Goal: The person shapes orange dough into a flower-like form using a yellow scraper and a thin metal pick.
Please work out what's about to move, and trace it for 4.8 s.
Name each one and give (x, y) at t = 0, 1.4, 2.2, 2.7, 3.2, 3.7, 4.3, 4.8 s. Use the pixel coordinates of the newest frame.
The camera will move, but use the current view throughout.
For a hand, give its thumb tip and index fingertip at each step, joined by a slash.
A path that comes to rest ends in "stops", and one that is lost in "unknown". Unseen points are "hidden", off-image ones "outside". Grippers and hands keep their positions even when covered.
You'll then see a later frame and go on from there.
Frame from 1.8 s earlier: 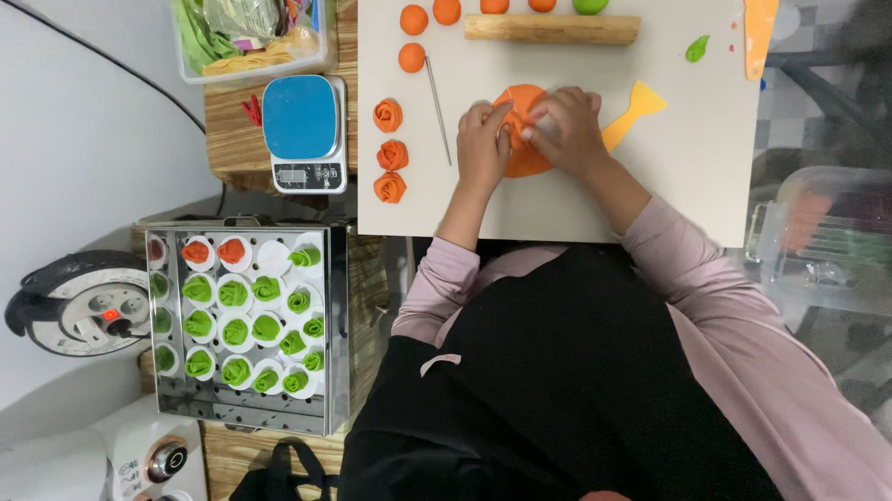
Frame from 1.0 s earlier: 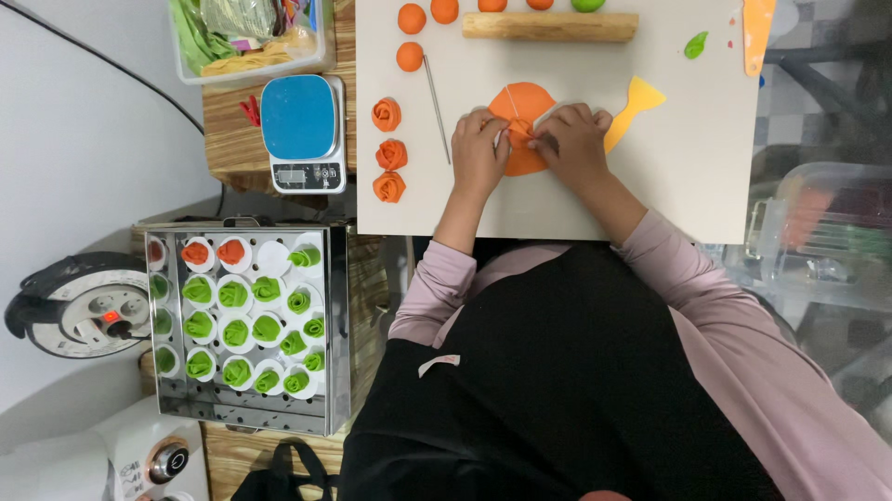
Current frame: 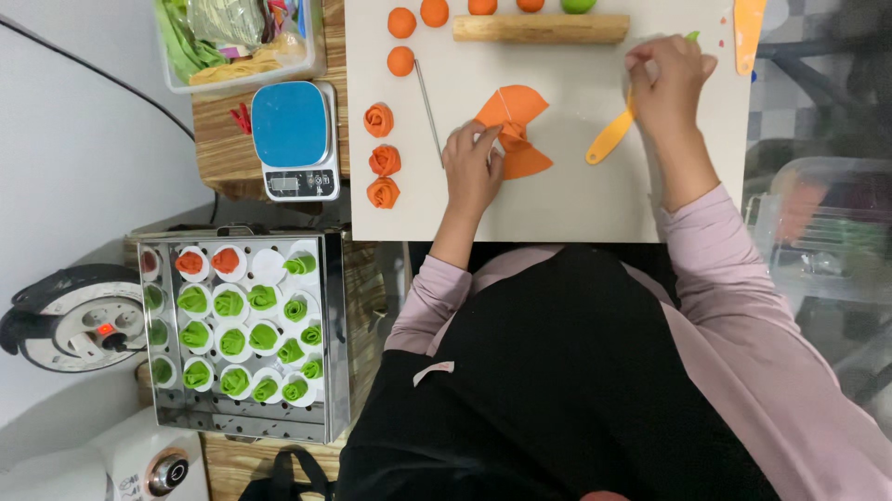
thin metal pick: (428, 111) (499, 141) (569, 163) (598, 144) (580, 142) (579, 146) (561, 146) (562, 139)
left hand: (488, 156)/(500, 130) (507, 181)/(500, 175) (524, 178)/(517, 179) (503, 155)/(492, 144) (499, 154)/(493, 150) (497, 152)/(492, 150) (505, 156)/(491, 145) (506, 160)/(492, 142)
right hand: (642, 66)/(632, 64) (528, 154)/(522, 136) (556, 140)/(548, 145) (560, 147)/(564, 143) (542, 149)/(552, 145) (538, 146)/(547, 145) (529, 150)/(535, 148) (542, 150)/(536, 155)

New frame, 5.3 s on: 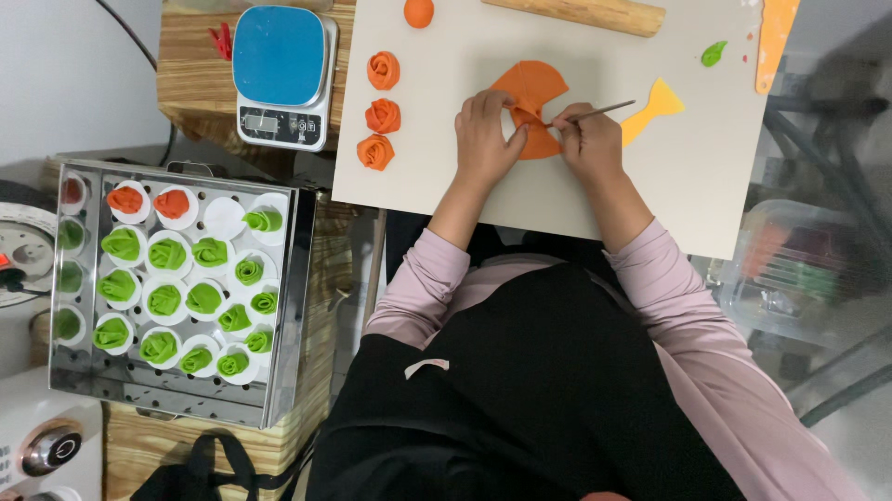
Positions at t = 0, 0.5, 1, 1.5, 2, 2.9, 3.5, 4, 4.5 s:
thin metal pick: (588, 114) (579, 122) (576, 132) (575, 134) (571, 134) (572, 131) (572, 130) (578, 128) (571, 131)
left hand: (522, 129)/(512, 106) (518, 130)/(510, 108) (518, 130)/(511, 107) (517, 130)/(510, 107) (510, 143)/(502, 124) (523, 170)/(512, 140) stops
right hand: (563, 121)/(560, 138) (559, 130)/(548, 134) (545, 127)/(545, 129) (546, 129)/(542, 131) (540, 129)/(543, 133) (537, 130)/(542, 130) (539, 130)/(542, 130) (544, 124)/(546, 128) (536, 131)/(542, 131)

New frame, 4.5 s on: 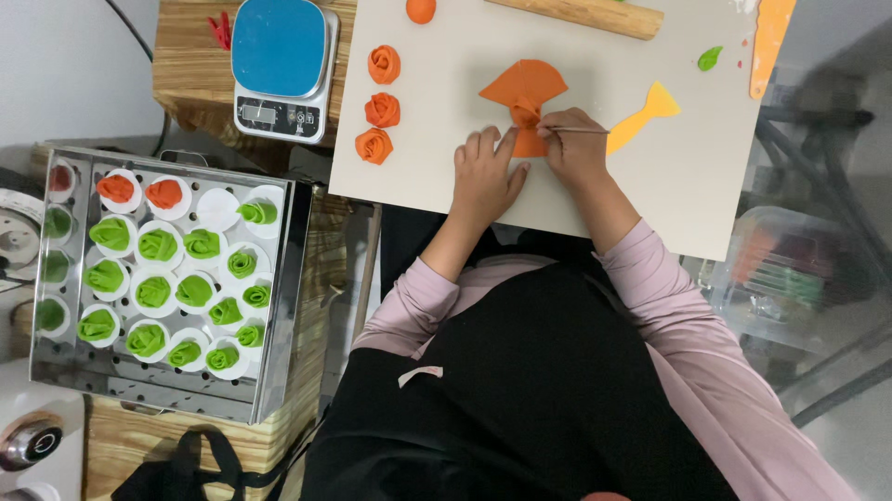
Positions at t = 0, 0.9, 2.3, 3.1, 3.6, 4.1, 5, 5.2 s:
thin metal pick: (571, 129) (563, 135) (560, 139) (540, 47) (538, 50) (537, 59) (557, 70) (542, 78)
left hand: (526, 167)/(515, 131) (526, 166)/(515, 132) (525, 167)/(511, 131) (520, 139)/(506, 111) (518, 136)/(500, 108) (517, 134)/(502, 103) (512, 116)/(497, 88) (515, 99)/(501, 60)
right hand: (537, 128)/(542, 129) (538, 128)/(537, 135) (527, 131)/(531, 132) (527, 73)/(524, 82) (534, 79)/(519, 79) (535, 81)/(524, 83) (577, 89)/(578, 89) (561, 93)/(557, 85)

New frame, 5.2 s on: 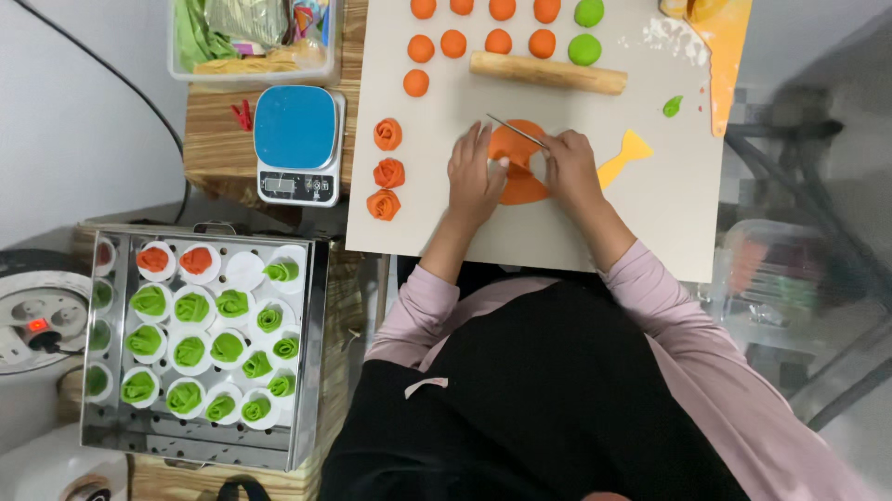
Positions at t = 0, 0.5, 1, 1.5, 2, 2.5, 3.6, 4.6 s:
thin metal pick: (527, 136) (529, 147) (531, 142) (535, 135) (541, 134) (547, 128) (554, 117) (558, 91)
left hand: (505, 159)/(490, 127) (507, 161)/(496, 126) (519, 152)/(503, 117) (528, 142)/(508, 107) (530, 150)/(523, 125) (537, 130)/(526, 110) (544, 105)/(527, 87) (473, 118)/(473, 110)
right hand: (545, 148)/(541, 141) (545, 154)/(536, 149) (536, 171)/(541, 142) (536, 160)/(540, 131) (537, 170)/(549, 135) (538, 149)/(561, 111) (567, 113)/(597, 72) (557, 122)/(553, 130)

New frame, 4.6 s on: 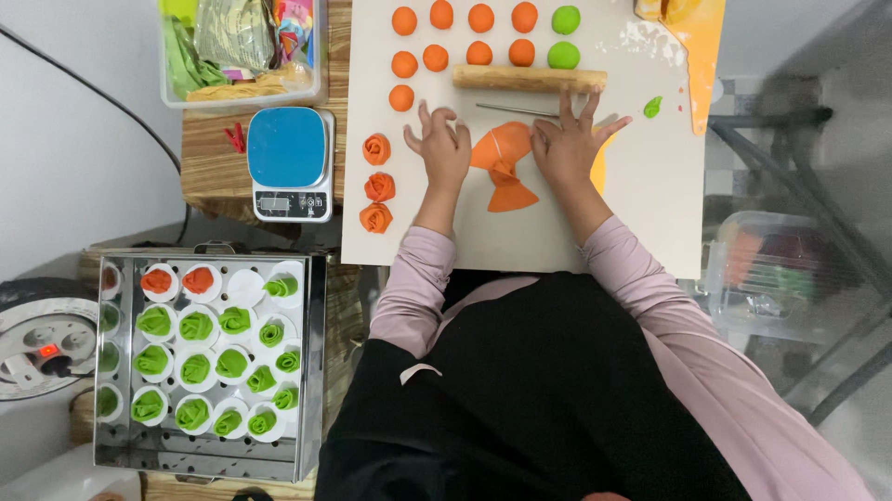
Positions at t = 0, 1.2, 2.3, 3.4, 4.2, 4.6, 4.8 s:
left hand: (457, 128)/(456, 120) (488, 150)/(494, 146) (488, 166)/(489, 165) (487, 172)/(485, 171) (508, 202)/(499, 187) (517, 210)/(495, 183) (515, 209)/(495, 182)
right hand: (538, 128)/(535, 135) (517, 150)/(521, 146) (516, 160)/(517, 154) (517, 138)/(513, 130) (513, 147)/(513, 136) stops

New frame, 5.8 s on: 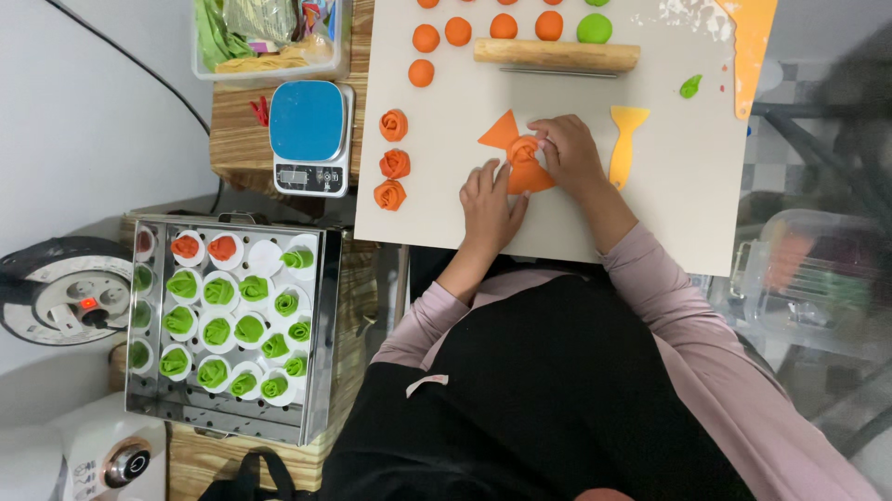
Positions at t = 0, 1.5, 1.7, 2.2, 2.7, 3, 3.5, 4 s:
right hand: (542, 137)/(532, 127) (552, 141)/(535, 124) (551, 141)/(534, 123) (557, 140)/(536, 127) (549, 146)/(526, 135) (552, 144)/(528, 128) (567, 126)/(567, 97) (566, 104)/(568, 78)

